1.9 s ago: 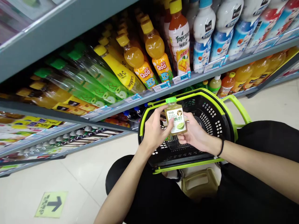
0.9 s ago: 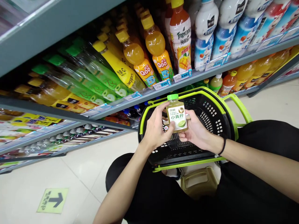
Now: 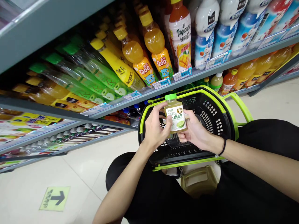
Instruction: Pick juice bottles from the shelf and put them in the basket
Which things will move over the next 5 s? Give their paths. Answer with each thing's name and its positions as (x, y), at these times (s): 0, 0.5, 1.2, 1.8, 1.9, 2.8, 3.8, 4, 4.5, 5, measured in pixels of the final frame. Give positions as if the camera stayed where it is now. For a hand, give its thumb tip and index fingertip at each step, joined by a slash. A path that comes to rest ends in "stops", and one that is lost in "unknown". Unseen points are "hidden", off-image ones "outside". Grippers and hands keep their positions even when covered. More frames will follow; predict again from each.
left hand: (170, 117)/(168, 105) (174, 118)/(166, 106) (175, 118)/(165, 105) (175, 119)/(164, 106) (175, 119)/(164, 106) (175, 120)/(164, 107) (180, 125)/(167, 102) stops

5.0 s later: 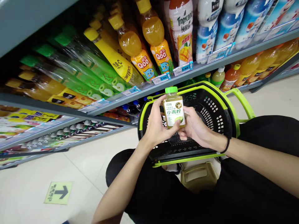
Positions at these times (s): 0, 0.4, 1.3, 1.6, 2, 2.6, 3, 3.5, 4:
left hand: (180, 122)/(167, 97) (180, 124)/(168, 97) (181, 125)/(168, 96) (179, 124)/(168, 96) (176, 118)/(168, 97) (175, 116)/(167, 98) (170, 113)/(166, 99) (165, 110)/(163, 101) (169, 112)/(162, 103)

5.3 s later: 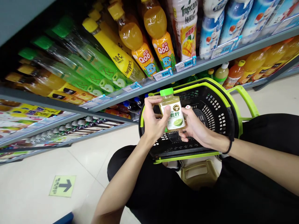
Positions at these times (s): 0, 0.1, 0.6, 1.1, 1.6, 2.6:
green-capped lime juice bottle: (171, 111) (171, 111) (170, 111) (168, 110) (163, 109) (159, 110)
left hand: (169, 106)/(160, 102) (168, 106)/(160, 102) (176, 109)/(159, 101) (168, 108)/(154, 88) (164, 110)/(151, 85) (157, 105)/(156, 95)
right hand: (179, 108)/(170, 118) (179, 108)/(170, 118) (178, 109)/(171, 118) (175, 109)/(173, 118) (169, 107)/(165, 116) (165, 131)/(171, 122)

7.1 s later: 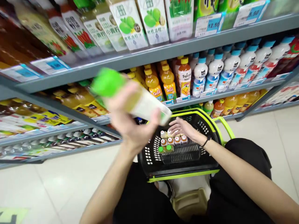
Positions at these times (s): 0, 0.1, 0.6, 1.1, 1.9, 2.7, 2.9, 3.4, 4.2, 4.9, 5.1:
green-capped lime juice bottle: (133, 100) (169, 119) (177, 129) (179, 132) (177, 132) (171, 129) (171, 129) (173, 130) (177, 126) (179, 127) (180, 129)
left hand: (156, 111)/(129, 82) (175, 123)/(173, 109) (175, 127)/(169, 111) (177, 135)/(176, 115) (172, 127)/(172, 116) (163, 122)/(165, 112) (163, 122)/(166, 112) (165, 126)/(166, 112) (179, 138)/(170, 113) (184, 150)/(170, 116) (185, 153)/(171, 116)
right hand: (177, 119)/(169, 127) (180, 118)/(169, 124) (180, 121)/(170, 124) (180, 127)/(168, 129) (180, 125)/(167, 129) (167, 139)/(169, 124) (167, 139)/(169, 125) (169, 135)/(169, 132) (181, 119)/(171, 123) (182, 120)/(171, 122) (185, 118)/(170, 123)

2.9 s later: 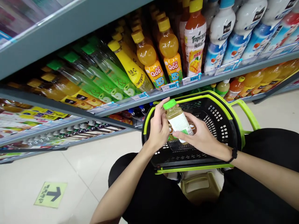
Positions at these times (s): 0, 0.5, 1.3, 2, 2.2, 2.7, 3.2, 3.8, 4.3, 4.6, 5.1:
green-capped lime juice bottle: (178, 121) (181, 122) (187, 116) (190, 119) (191, 121) (196, 121) (192, 119) (189, 117) (181, 114) (181, 115) (179, 118)
left hand: (168, 112)/(170, 98) (170, 117)/(171, 99) (190, 133)/(177, 99) (197, 147)/(178, 105) (199, 151)/(178, 105) (199, 151)/(186, 107) (184, 130)/(186, 109) (176, 119)/(186, 106) (174, 115)/(178, 105) (175, 116)/(179, 106) (167, 113)/(180, 105)
right hand: (173, 134)/(176, 115) (176, 130)/(175, 124) (192, 108)/(178, 112) (194, 108)/(178, 111) (197, 106)/(177, 113) (199, 105)/(176, 117) (198, 107)/(183, 111) (196, 107)/(181, 108) (196, 111)/(181, 101) (186, 119)/(181, 102) (178, 134)/(183, 103)

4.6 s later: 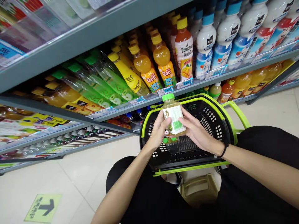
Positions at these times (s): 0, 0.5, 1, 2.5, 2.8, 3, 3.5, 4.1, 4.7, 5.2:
green-capped lime juice bottle: (174, 116) (172, 118) (173, 118) (166, 116) (168, 116) (170, 114) (181, 118) (184, 119) (184, 119) (180, 124)
left hand: (169, 117)/(173, 108) (161, 114)/(173, 107) (160, 115)/(174, 108) (155, 110)/(160, 105) (156, 111)/(162, 105) (157, 111)/(161, 102) (169, 120)/(169, 107) (170, 121)/(169, 109) (170, 121)/(168, 109) (180, 129)/(174, 114)
right hand: (178, 119)/(174, 104) (172, 133)/(175, 105) (173, 131)/(175, 105) (172, 130)/(172, 108) (173, 128)/(174, 109) (175, 122)/(173, 108) (186, 109)/(170, 113) (188, 111)/(169, 118) (188, 109)/(170, 116) (182, 109)/(178, 123)

